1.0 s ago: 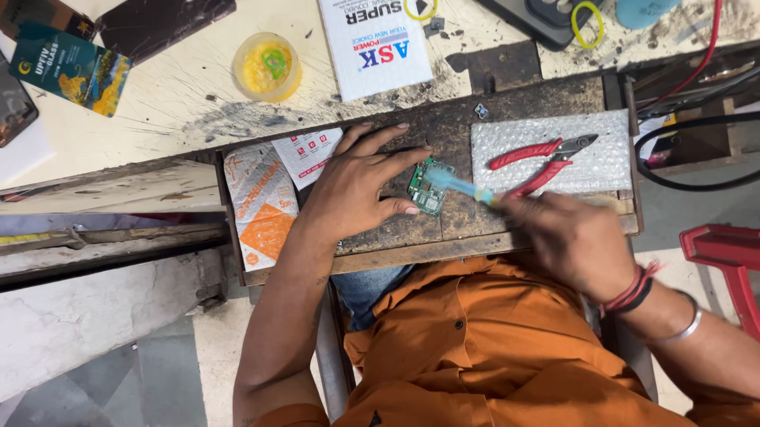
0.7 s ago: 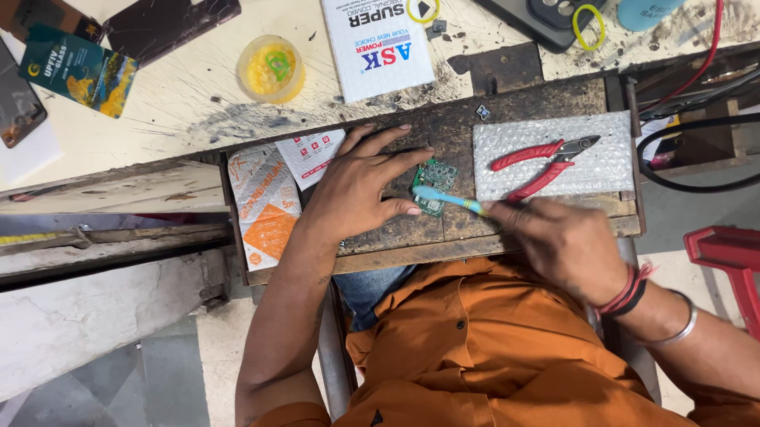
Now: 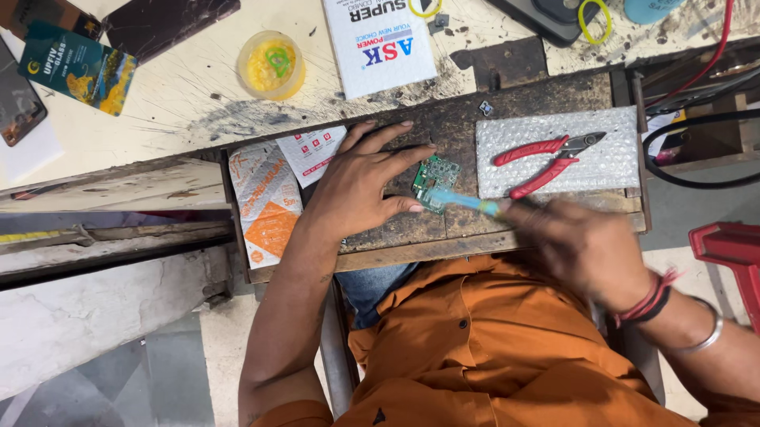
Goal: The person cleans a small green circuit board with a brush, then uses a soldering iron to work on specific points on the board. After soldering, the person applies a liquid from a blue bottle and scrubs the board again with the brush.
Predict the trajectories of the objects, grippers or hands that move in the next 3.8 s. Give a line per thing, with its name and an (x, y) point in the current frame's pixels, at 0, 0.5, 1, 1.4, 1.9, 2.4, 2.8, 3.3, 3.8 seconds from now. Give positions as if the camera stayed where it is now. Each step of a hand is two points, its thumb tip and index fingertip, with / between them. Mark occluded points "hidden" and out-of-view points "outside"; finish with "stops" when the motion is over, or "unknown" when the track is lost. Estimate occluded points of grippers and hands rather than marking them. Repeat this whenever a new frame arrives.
light blue toothbrush: (473, 203) (485, 185) (479, 181) (476, 173) (468, 189) (465, 212) (482, 182) (467, 205) (456, 201)
right hand: (533, 232)/(506, 201) (538, 230)/(512, 200) (537, 231)/(506, 198) (529, 218)/(499, 191) (521, 221)/(495, 194) (530, 235)/(503, 208) (542, 233)/(508, 202) (527, 236)/(499, 208) (519, 228)/(491, 200)

